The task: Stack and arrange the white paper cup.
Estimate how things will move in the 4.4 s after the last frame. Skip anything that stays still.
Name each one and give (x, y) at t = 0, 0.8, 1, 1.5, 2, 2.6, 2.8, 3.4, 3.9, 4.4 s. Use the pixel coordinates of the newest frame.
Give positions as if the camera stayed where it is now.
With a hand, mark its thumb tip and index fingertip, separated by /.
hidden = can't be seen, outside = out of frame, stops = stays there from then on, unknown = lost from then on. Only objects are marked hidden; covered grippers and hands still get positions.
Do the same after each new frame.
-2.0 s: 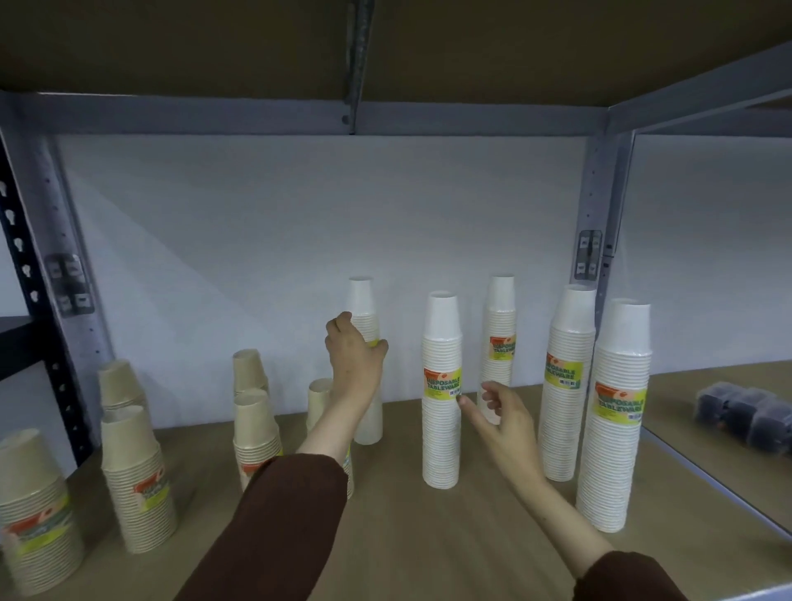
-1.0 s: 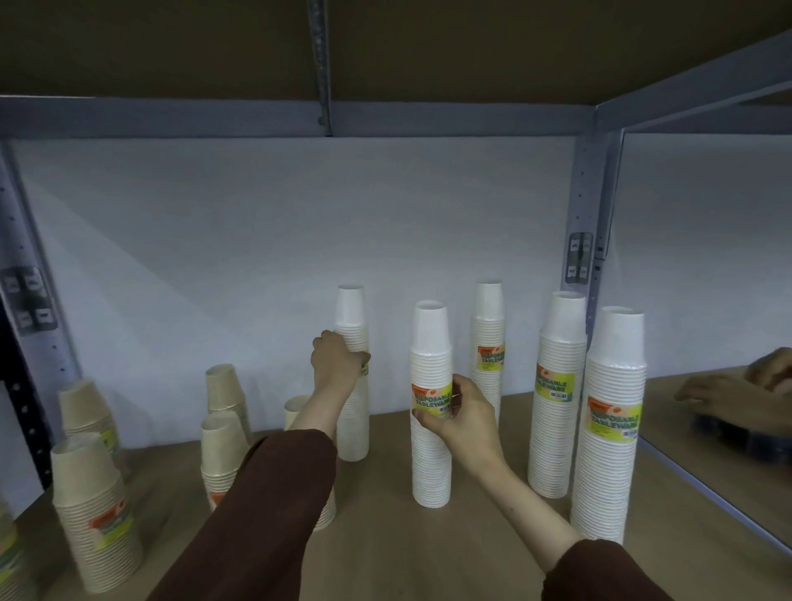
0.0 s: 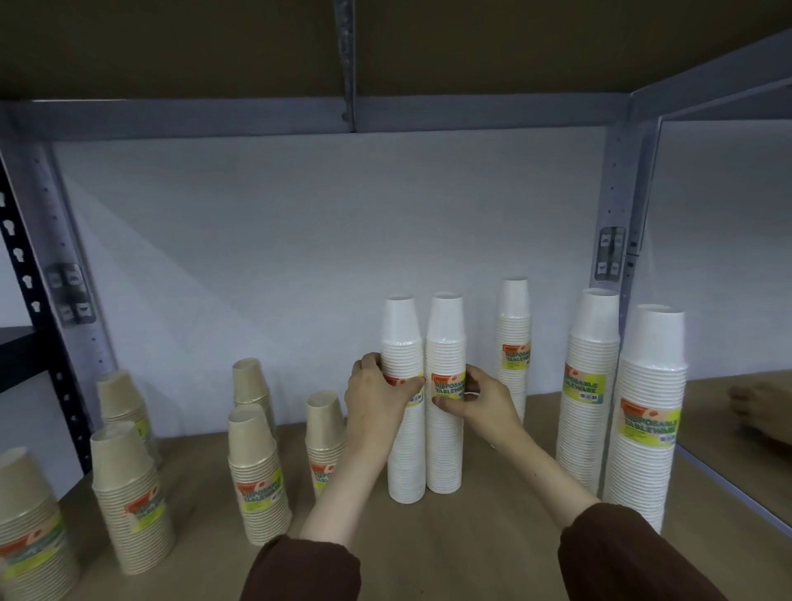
white paper cup stack: (445, 393) (444, 392) (443, 392) (438, 337) stops
white paper cup stack: (587, 392) (587, 392) (587, 392) (587, 392) (587, 392) (585, 394) (587, 395) (472, 425) (400, 431) (403, 424)
white paper cup stack: (647, 425) (647, 425) (647, 425) (647, 425) (647, 425) (642, 431) (639, 431) (542, 415) (457, 428) (460, 426)
left hand: (418, 372)/(384, 354) (421, 461)/(385, 438) (422, 461)/(384, 440) (445, 481)/(424, 458) (580, 424)/(540, 383) (603, 424)/(559, 379) (611, 426)/(577, 396) (489, 458)/(451, 420) (423, 460)/(383, 437) (424, 523)/(385, 474)
right hand: (434, 396)/(443, 369) (433, 459)/(452, 430) (433, 458)/(453, 429) (492, 460)/(501, 434) (631, 463)/(656, 439) (617, 460)/(660, 426) (616, 460)/(647, 428) (517, 450)/(545, 423) (438, 460)/(463, 428) (440, 514)/(468, 468)

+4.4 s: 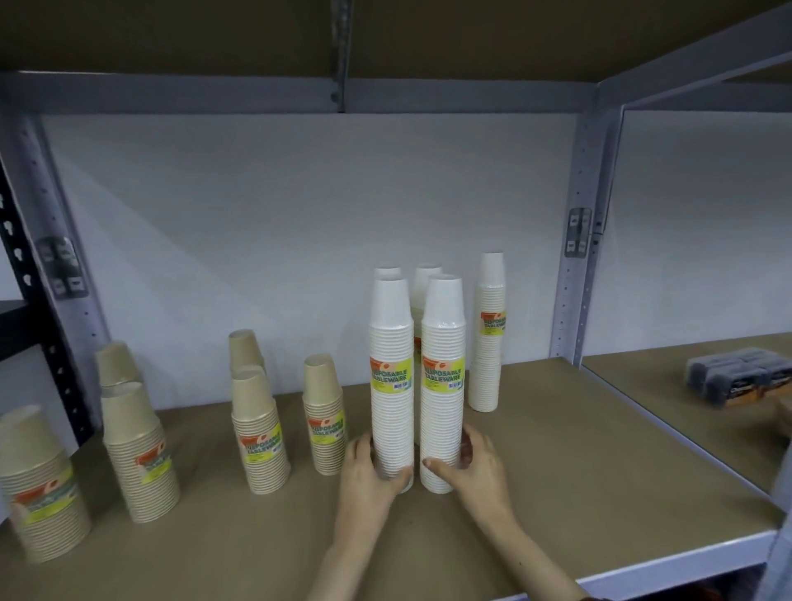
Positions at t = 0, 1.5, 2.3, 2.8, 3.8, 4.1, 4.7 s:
white paper cup stack: (489, 331) (489, 331) (489, 331) (489, 331) (495, 330) (521, 325) (460, 398)
left hand: (412, 466)/(376, 428) (418, 477)/(382, 437) (517, 480)/(514, 449) (526, 485)/(517, 464) (527, 486)/(517, 465) (517, 486)/(510, 469) (393, 534)/(397, 509)
right hand: (426, 458)/(450, 420) (435, 471)/(457, 431) (516, 402)/(534, 382) (495, 348)/(520, 324) (488, 321)/(510, 302) (511, 316)/(537, 293) (448, 378)/(476, 342)

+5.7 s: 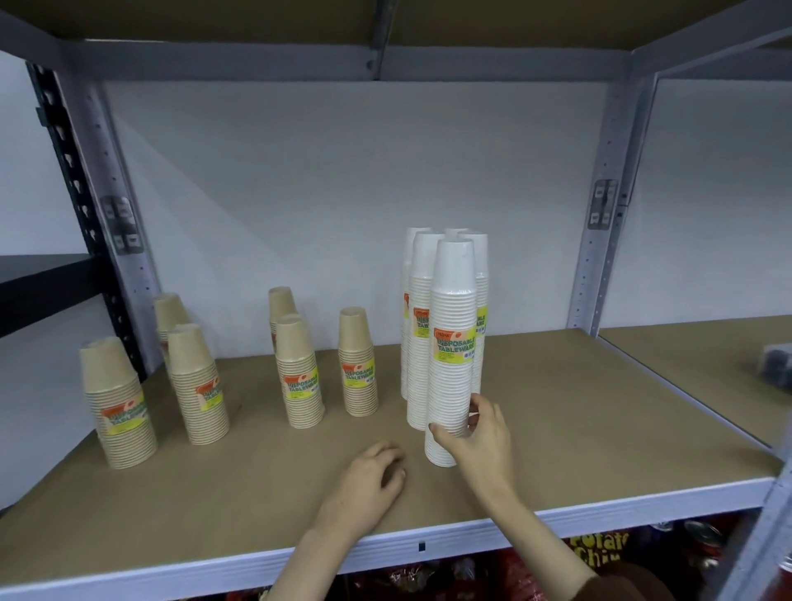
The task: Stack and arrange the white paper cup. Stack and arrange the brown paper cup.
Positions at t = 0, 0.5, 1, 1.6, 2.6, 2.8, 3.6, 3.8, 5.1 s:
white paper cup stack: (452, 351) (466, 345) stops
brown paper cup stack: (298, 372) (298, 372) (298, 372) (298, 372) (297, 370) (299, 370) (317, 360) (316, 360) (299, 339)
brown paper cup stack: (358, 362) (358, 362) (358, 362) (358, 362) (357, 358) (359, 358) (356, 358) (356, 357) (348, 345)
left hand: (405, 459)/(409, 439) (404, 460)/(408, 439) (404, 459)/(408, 439) (404, 460)/(407, 440) (311, 413)/(270, 387) (314, 410)/(287, 390) (326, 401)/(313, 378) (326, 401)/(313, 375) (255, 396)/(251, 383)
right hand: (432, 425)/(460, 393) (446, 417)/(474, 387) (444, 419)/(474, 387) (446, 431)/(473, 401) (342, 404)/(375, 376) (346, 402)/(378, 377) (342, 398)/(372, 381) (341, 398)/(371, 380) (295, 400)/(306, 387)

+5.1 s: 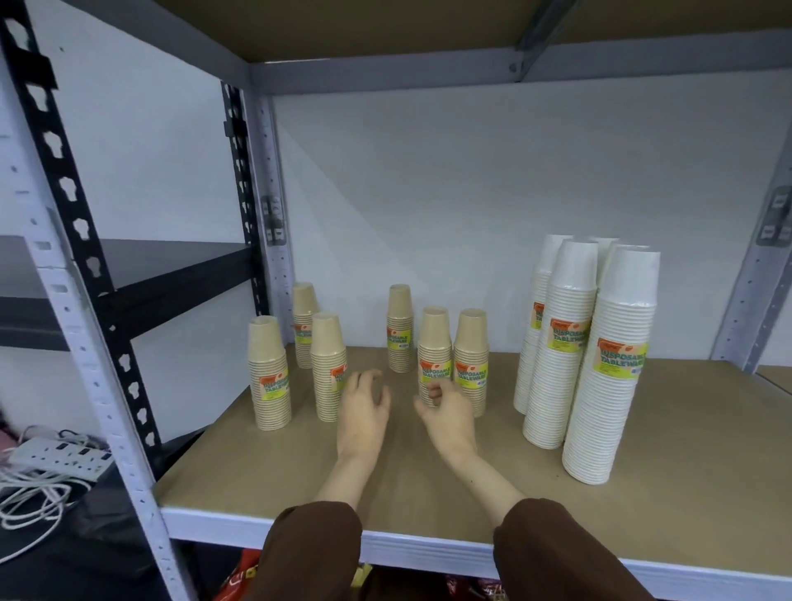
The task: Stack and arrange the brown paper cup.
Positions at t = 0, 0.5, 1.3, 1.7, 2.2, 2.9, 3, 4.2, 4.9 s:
brown paper cup stack: (329, 367) (329, 367) (331, 364) (331, 364) (330, 371) (346, 387) (351, 386) (439, 387) (434, 385)
brown paper cup stack: (400, 328) (400, 328) (394, 330) (395, 328) (380, 335) (392, 385) (393, 385) (478, 386) (474, 387)
left hand: (382, 386)/(377, 373) (333, 332)/(302, 316) (340, 335)/(310, 317) (339, 335)/(313, 319) (337, 335)/(311, 323) (355, 363)/(329, 337) (360, 379)/(329, 349) (449, 421)/(427, 388) (438, 431)/(414, 400)
right hand: (417, 395)/(426, 385) (375, 300)/(394, 278) (380, 300)/(401, 292) (395, 305)/(411, 290) (374, 307)/(394, 287) (379, 354)/(404, 328) (380, 370)/(406, 342) (460, 414)/(491, 381) (458, 434)/(488, 406)

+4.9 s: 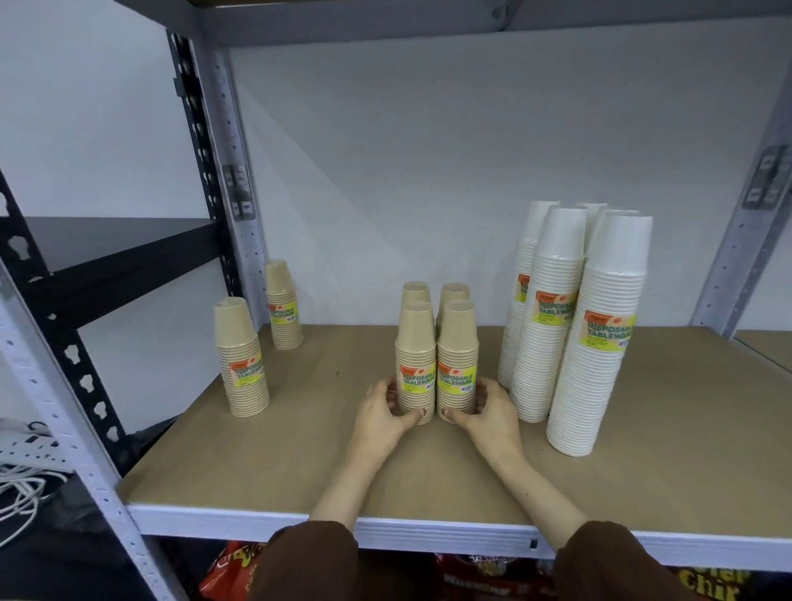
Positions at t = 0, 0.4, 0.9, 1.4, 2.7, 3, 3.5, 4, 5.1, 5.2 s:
brown paper cup stack: (416, 363) (418, 363) (418, 364) (413, 332) stops
brown paper cup stack: (457, 363) (458, 362) (458, 363) (452, 334) stops
brown paper cup stack: (241, 357) (241, 357) (241, 357) (241, 357) (240, 351) (242, 355) (237, 357) (263, 389) (419, 395) (419, 394)
brown paper cup stack: (283, 305) (283, 305) (283, 305) (283, 305) (282, 304) (283, 305) (301, 306) (334, 357) (469, 396) (468, 395)
left hand: (421, 409)/(396, 378) (423, 408)/(397, 379) (424, 409)/(399, 379) (417, 420)/(389, 384) (262, 376)/(224, 353) (262, 374)/(226, 352) (257, 375)/(221, 356) (288, 408)/(243, 382) (439, 447)/(400, 403) (437, 448)/(399, 405)
right hand: (442, 411)/(471, 381) (446, 411)/(473, 384) (446, 410)/(473, 383) (452, 418)/(477, 396) (268, 304)/(301, 275) (264, 302)/(289, 286) (284, 302)/(309, 283) (314, 354)/(343, 319) (452, 441)/(483, 390) (452, 446)/(481, 398)

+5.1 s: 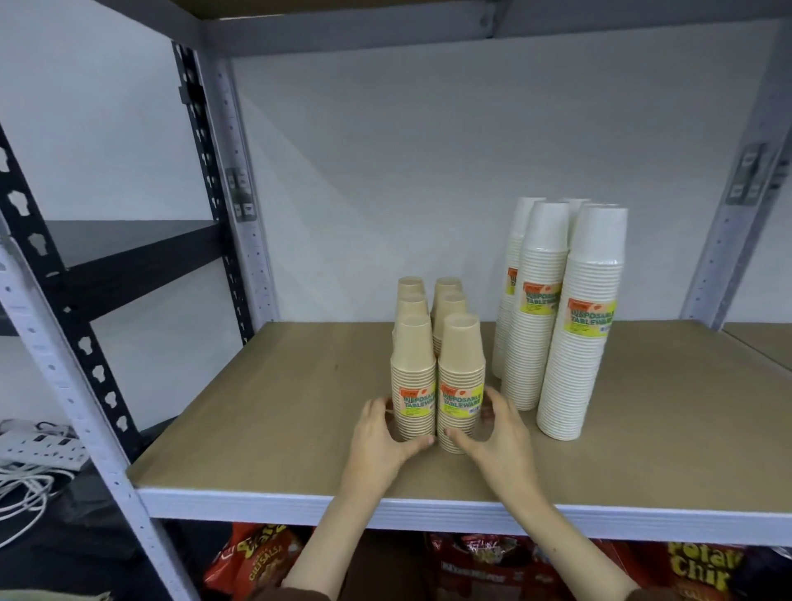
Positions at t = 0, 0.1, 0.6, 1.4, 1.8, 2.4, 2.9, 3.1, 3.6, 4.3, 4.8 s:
left hand: (433, 432)/(396, 392) (431, 434)/(395, 394) (430, 429)/(396, 393) (429, 426)/(395, 390) (426, 438)/(386, 387) (428, 440)/(398, 385) (428, 438)/(399, 383) (425, 440)/(395, 387) (400, 457)/(391, 421) (531, 476)/(518, 440) (566, 437)/(500, 384)
right hand: (444, 425)/(474, 378) (445, 431)/(473, 386) (444, 424)/(474, 385) (443, 422)/(471, 382) (446, 433)/(476, 386) (440, 437)/(453, 381) (442, 437)/(453, 381) (435, 443)/(459, 382) (487, 444)/(487, 424) (577, 463)/(573, 445) (568, 441)/(598, 386)

